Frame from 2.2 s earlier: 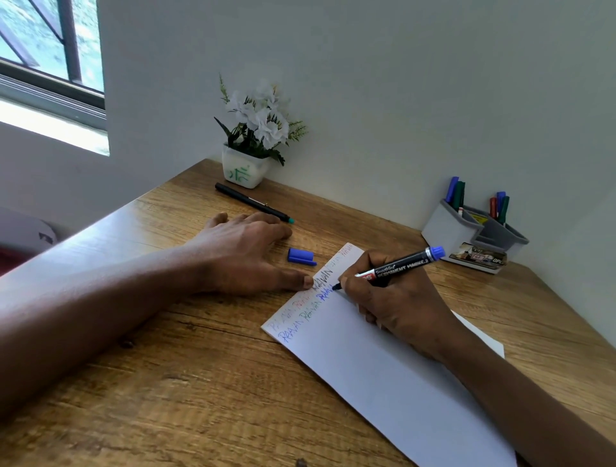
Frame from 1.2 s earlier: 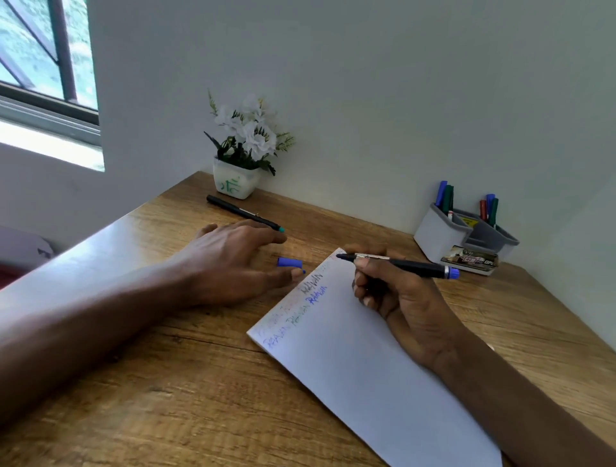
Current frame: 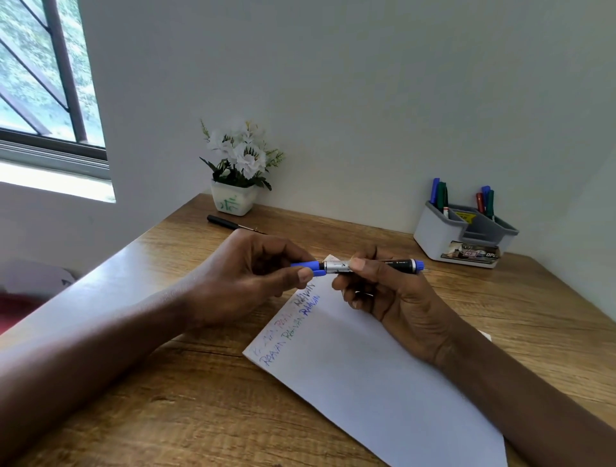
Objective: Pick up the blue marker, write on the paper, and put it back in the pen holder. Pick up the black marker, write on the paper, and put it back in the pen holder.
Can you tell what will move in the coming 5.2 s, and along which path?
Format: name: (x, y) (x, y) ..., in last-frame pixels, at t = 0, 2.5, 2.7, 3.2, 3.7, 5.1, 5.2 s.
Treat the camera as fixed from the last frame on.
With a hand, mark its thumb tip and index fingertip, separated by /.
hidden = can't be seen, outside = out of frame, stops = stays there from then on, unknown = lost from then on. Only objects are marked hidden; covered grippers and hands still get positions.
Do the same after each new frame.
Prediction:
blue permanent marker: (366, 267) (500, 208) stops
blue marker cap: (307, 268) (504, 193) stops
black marker with teal end: (245, 228) (245, 228) (245, 228) (237, 226) (325, 226) (343, 273) (344, 271)
black marker cap: (220, 221) (220, 221) (220, 221) (220, 220) (306, 224) (282, 272) (282, 272)
left hand: (308, 274)/(318, 269) (301, 299)/(314, 254) (306, 291)/(318, 265) (300, 291)/(321, 274) (276, 226)/(262, 208) (277, 273)/(278, 259) (280, 272)/(279, 255)
right hand: (351, 261)/(350, 264) (494, 193)/(507, 167) (366, 203)/(360, 194) (240, 234)/(244, 221) (344, 233)/(336, 232) (350, 271)/(335, 232) (351, 269)/(332, 239)

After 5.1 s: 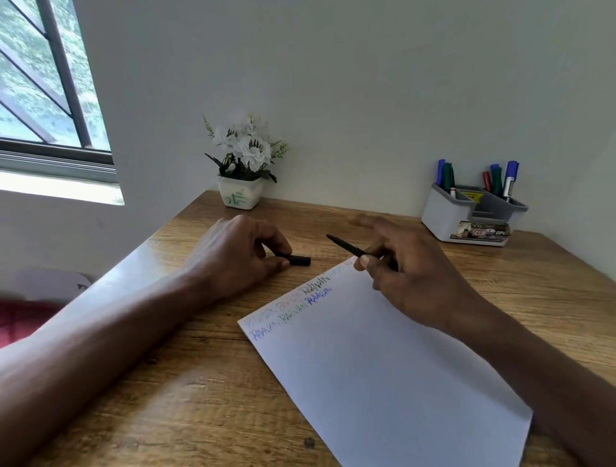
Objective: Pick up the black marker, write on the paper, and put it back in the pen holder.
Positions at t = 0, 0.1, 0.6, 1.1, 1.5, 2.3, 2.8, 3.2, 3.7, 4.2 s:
black marker with teal end: (359, 252) (360, 249) (395, 259) (376, 261) (375, 257) (375, 257) (380, 255) (381, 256) stops
left hand: (290, 261)/(290, 247) (293, 260)/(291, 243) (307, 280)/(277, 236) (305, 281)/(281, 244) (305, 282)/(283, 246) (305, 282)/(284, 240) stops
right hand: (363, 255)/(346, 217) (364, 252)/(343, 223) (359, 240)/(344, 262) (341, 283)/(348, 288) (340, 276)/(355, 286) (339, 275)/(352, 283) (343, 273)/(357, 283) (344, 271)/(359, 282) (347, 272)/(362, 282) (349, 267)/(359, 277)

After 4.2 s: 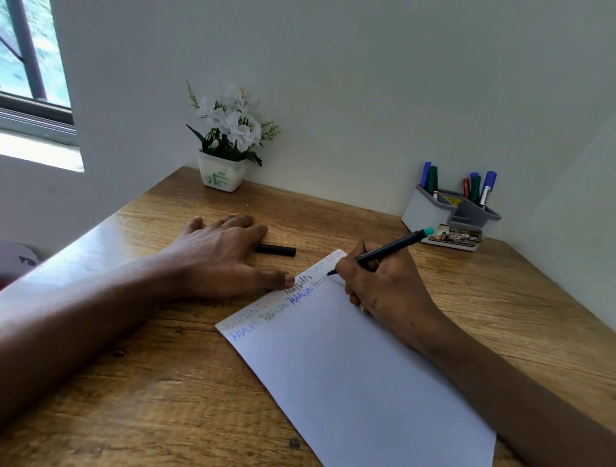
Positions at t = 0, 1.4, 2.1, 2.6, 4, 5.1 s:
black marker with teal end: (382, 251) (403, 242) (382, 248) (417, 210) (493, 186) (493, 186)
black marker cap: (276, 250) (309, 233) (326, 250) (406, 186) (499, 171) (499, 171)
white sheet of paper: (359, 366) (359, 366) (359, 366) (359, 366) (359, 366) (358, 312)
left hand: (293, 274)/(270, 226) (305, 237)/(315, 231) (322, 253)/(325, 252) (298, 254)/(283, 218) (300, 261)/(286, 222) (320, 315)/(292, 255)
right hand: (336, 262)/(346, 272) (374, 241)/(367, 235) (343, 242)/(352, 254) (432, 186)/(399, 183) (480, 203)/(506, 193) (395, 299)/(407, 275)

